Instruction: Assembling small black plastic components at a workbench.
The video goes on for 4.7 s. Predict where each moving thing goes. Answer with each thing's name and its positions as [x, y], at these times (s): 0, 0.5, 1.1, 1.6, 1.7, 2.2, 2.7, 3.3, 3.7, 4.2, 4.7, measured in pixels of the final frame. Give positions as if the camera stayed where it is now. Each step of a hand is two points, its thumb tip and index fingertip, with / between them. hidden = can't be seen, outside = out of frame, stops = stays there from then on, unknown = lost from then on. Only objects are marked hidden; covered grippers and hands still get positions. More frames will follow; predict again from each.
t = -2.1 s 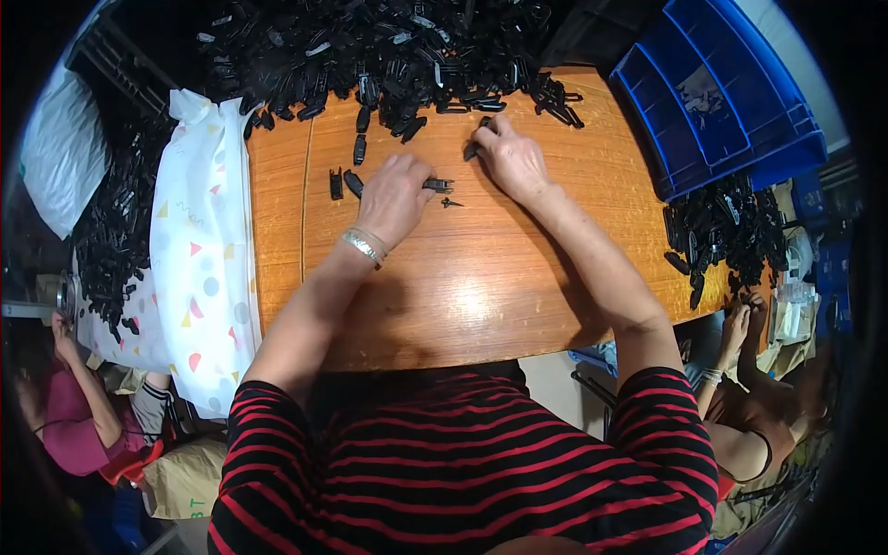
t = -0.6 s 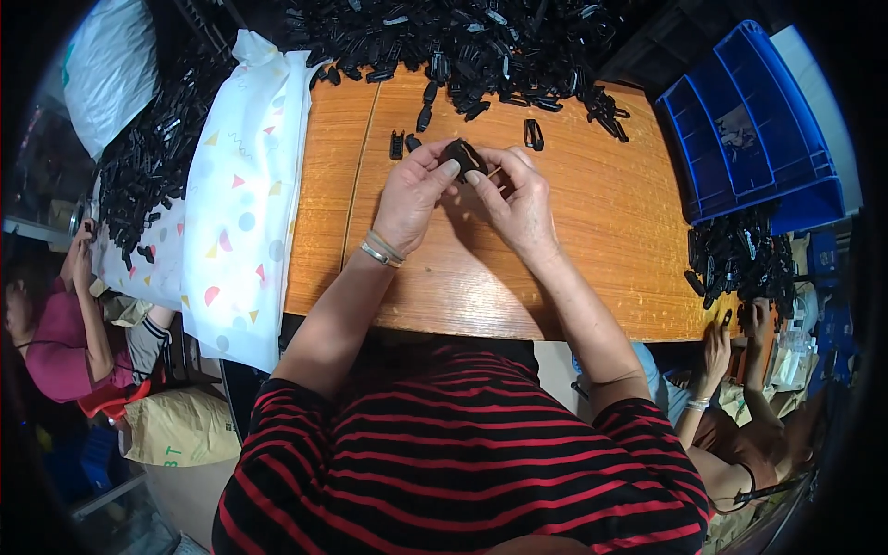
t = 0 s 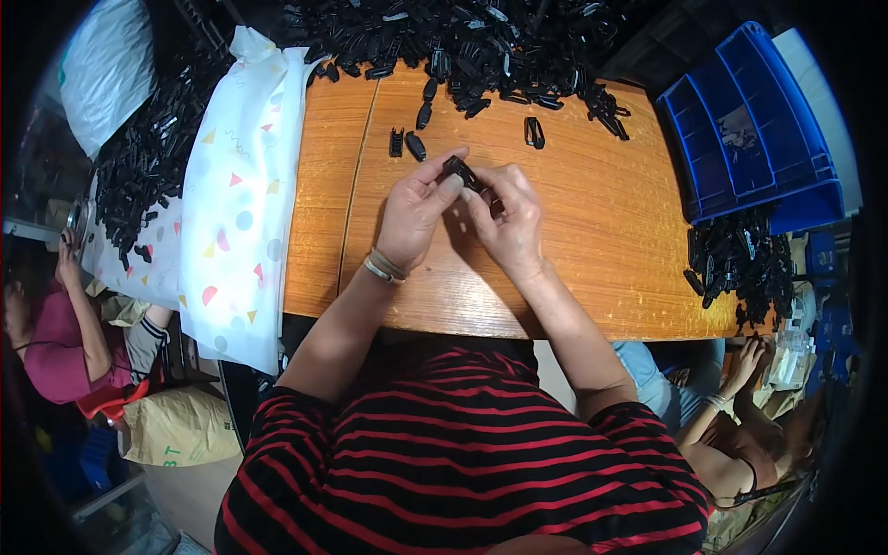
black plastic clip body: [415, 144] [415, 144] [415, 144] [422, 151] [428, 139] [460, 169] [446, 165] [449, 173] [444, 196] [339, 308] hidden
black plastic loop frame: [534, 132] [534, 132] [534, 132] [529, 128] [521, 129] [482, 162] [465, 168] [460, 181] hidden hidden hidden
left hand: [456, 177]/[464, 151] [443, 187]/[461, 200] [452, 180]/[468, 200] [425, 138]/[400, 141] [435, 142]/[414, 138] [454, 164]/[454, 151] [441, 169]/[446, 151] [446, 185]/[450, 162] [438, 189]/[456, 181] [339, 278]/[351, 303] [313, 394]/[307, 384]
right hand: [467, 191]/[472, 171] [439, 217]/[455, 183] [442, 219]/[453, 190] [526, 133]/[541, 130] [527, 137]/[540, 135] [481, 172]/[484, 158] [467, 179]/[473, 161] [460, 190]/[465, 172] [438, 212]/[462, 168] [392, 282]/[391, 250] [520, 136]/[523, 116]

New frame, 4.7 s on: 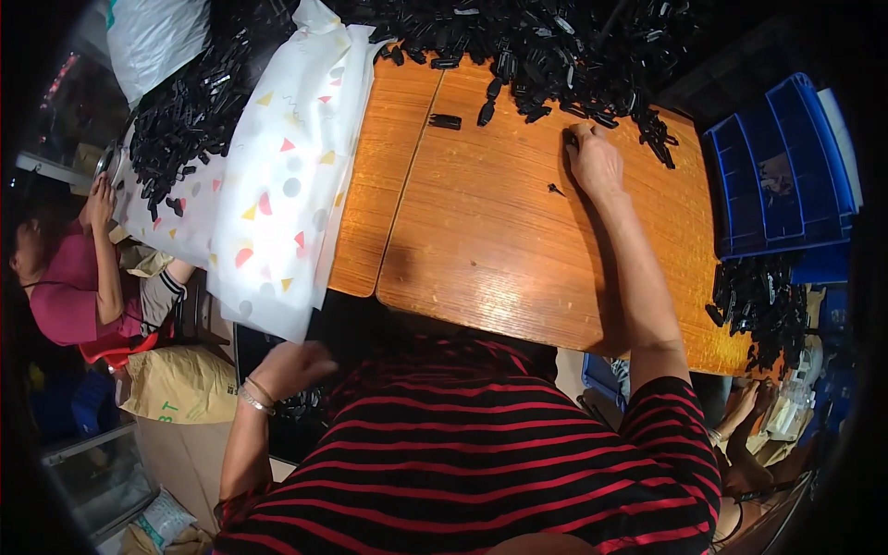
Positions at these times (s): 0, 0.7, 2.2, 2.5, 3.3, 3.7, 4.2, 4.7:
black plastic clip body: [445, 121] [454, 131] [480, 178] hidden hidden hidden hidden hidden
black plastic loop frame: [570, 137] [514, 154] [491, 189] hidden hidden hidden hidden hidden
handful of black plastic parts: hidden hidden hidden hidden [522, 89] [501, 143] [496, 136] [486, 135]
left hand: [331, 371]/[326, 360] [451, 138]/[452, 123] [476, 169]/[478, 165] [481, 157]/[492, 180] [489, 78]/[520, 57] [475, 127]/[512, 115] [456, 161]/[468, 148] [447, 166]/[449, 155]
right hand: [571, 147]/[576, 128] [533, 169]/[514, 158] [473, 190]/[488, 172] [472, 191]/[491, 167] [546, 114]/[538, 85] [536, 160]/[521, 136] [533, 171]/[526, 154] [539, 182]/[535, 171]

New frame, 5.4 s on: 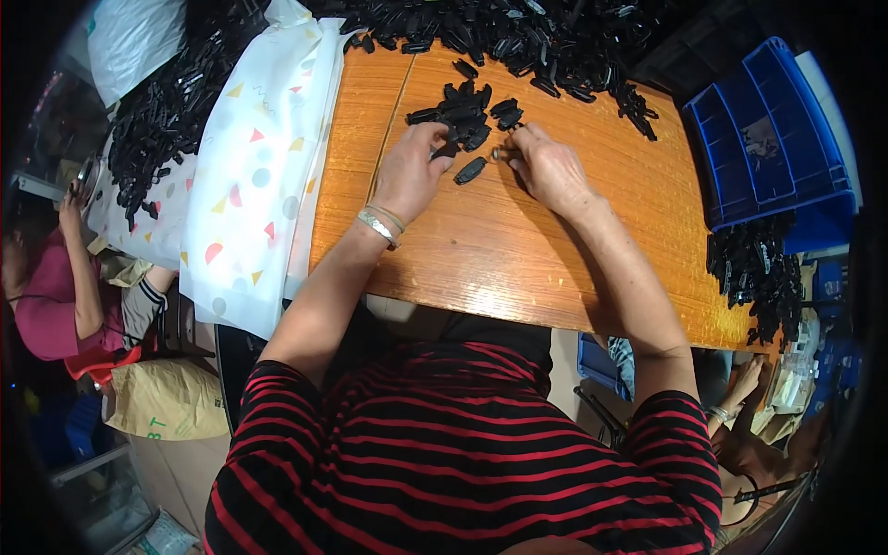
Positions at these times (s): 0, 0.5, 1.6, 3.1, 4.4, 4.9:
black plastic clip body: [444, 150] [449, 153] [406, 222] hidden hidden hidden
black plastic loop frame: [505, 154] [468, 159] [410, 228] hidden hidden hidden
black plastic clip body: [470, 171] [470, 171] [470, 171] [473, 165] [470, 194] hidden
black plastic loop frame: [516, 129] [516, 129] [516, 129] [518, 188] [479, 199] hidden
left hand: [449, 154]/[443, 136] [446, 166]/[447, 147] [398, 192]/[420, 217] [474, 173]/[471, 157] [471, 170]/[483, 192] [437, 137]/[445, 125]
right hand: [517, 158]/[513, 143] [466, 172]/[471, 157] [395, 240]/[406, 193] [522, 196]/[530, 182] [454, 210]/[479, 179] [540, 92]/[548, 87]

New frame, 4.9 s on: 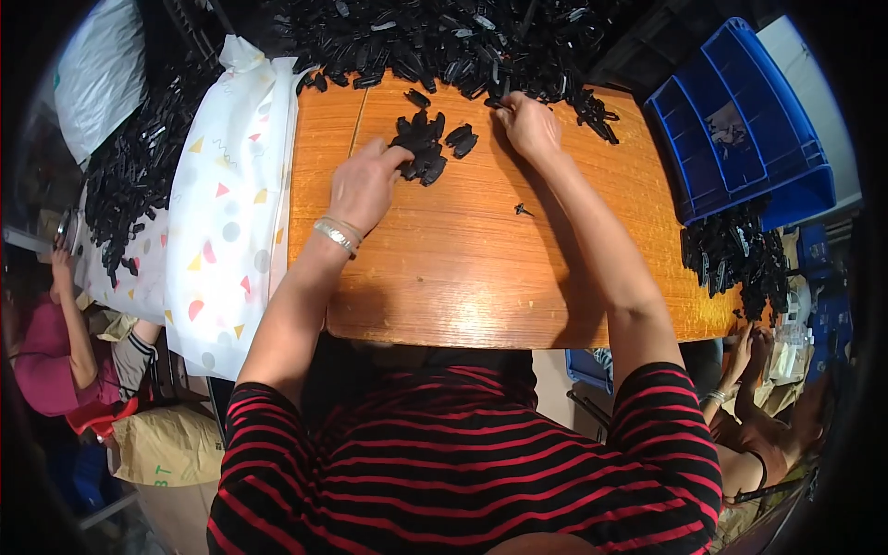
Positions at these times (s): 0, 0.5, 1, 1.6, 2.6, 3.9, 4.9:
black plastic clip body: hidden [405, 171] [414, 185] [411, 202] hidden hidden hidden
black plastic loop frame: [497, 103] [509, 125] [439, 182] [427, 212] hidden hidden hidden
left hand: [397, 171]/[403, 158] [405, 180]/[398, 168] [409, 189]/[413, 179] [418, 212]/[419, 187] [297, 364]/[293, 369] [417, 169]/[407, 128] [425, 166]/[424, 135]
right hand: [498, 110]/[506, 103] [507, 131]/[517, 117] [439, 196]/[448, 180] [425, 226]/[433, 210] [473, 186]/[476, 165] [545, 79]/[550, 61] [528, 156]/[517, 144]

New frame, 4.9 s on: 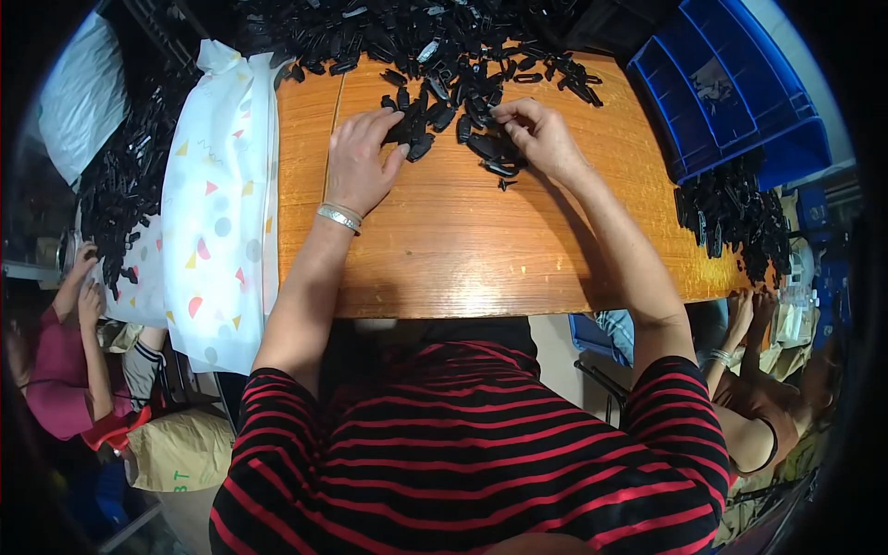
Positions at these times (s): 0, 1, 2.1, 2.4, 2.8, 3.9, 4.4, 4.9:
black plastic clip body: hidden hidden [443, 186] [423, 187] [406, 194] hidden hidden hidden
black plastic loop frame: hidden [461, 157] [452, 179] [435, 187] [424, 195] hidden hidden hidden
black plastic loop frame: hidden hidden hidden hidden hidden hidden [511, 183] [528, 176]
left hand: [404, 144]/[400, 114] [438, 169]/[441, 164] [437, 196]/[439, 187] [422, 202]/[426, 185] [398, 205]/[403, 184] [424, 170]/[425, 185] [423, 152]/[415, 146] [420, 140]/[412, 131]
right hand: [507, 124]/[495, 114] [476, 159]/[471, 142] [451, 191]/[457, 174] [437, 197]/[443, 178] [430, 208]/[431, 186] [470, 219]/[474, 195] [519, 191]/[524, 178] [524, 193]/[528, 169]

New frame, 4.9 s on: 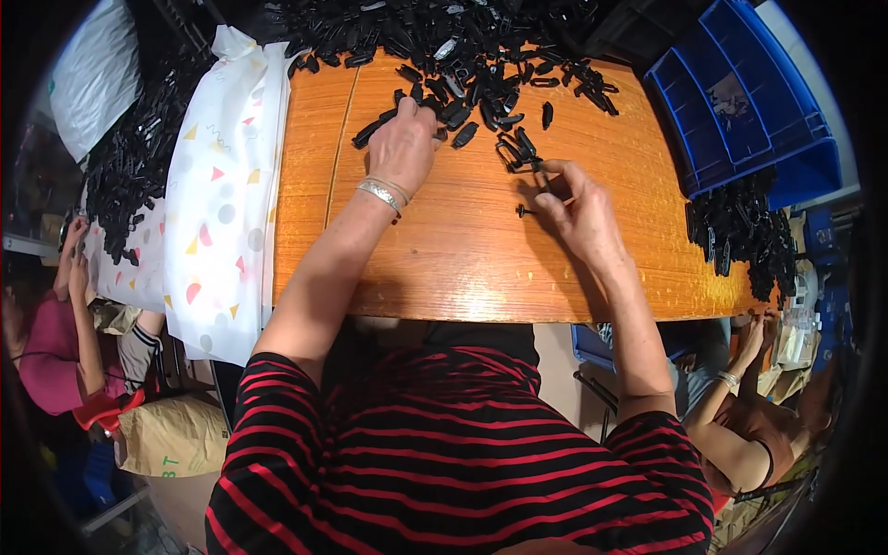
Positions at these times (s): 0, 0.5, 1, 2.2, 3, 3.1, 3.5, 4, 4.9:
black plastic clip body: [438, 135] [435, 146] [449, 171] [343, 305] hidden hidden hidden hidden hidden
black plastic loop frame: [542, 180] [477, 229] [473, 172] hidden hidden hidden hidden hidden hidden
black plastic clip body: hidden hidden [410, 141] [410, 141] [415, 139] [418, 138] [426, 158] [431, 152] [440, 176]
black plastic loop frame: hidden hidden hidden hidden [448, 211] [450, 219] [456, 232] [468, 194] [455, 182]
left hand: [436, 137]/[428, 127] [435, 153]/[427, 145] [443, 176]/[445, 159] [342, 273]/[355, 299] [398, 154]/[410, 138] [403, 146]/[418, 132] [414, 159]/[423, 152] [425, 170]/[420, 160] [438, 187]/[439, 162]
right hand: [538, 198]/[544, 174] [488, 233]/[488, 224] [474, 189]/[480, 171] [421, 244]/[424, 220] [459, 206]/[462, 198] [461, 215]/[462, 207] [470, 244]/[464, 222] [471, 208]/[479, 196] [453, 196]/[460, 180]

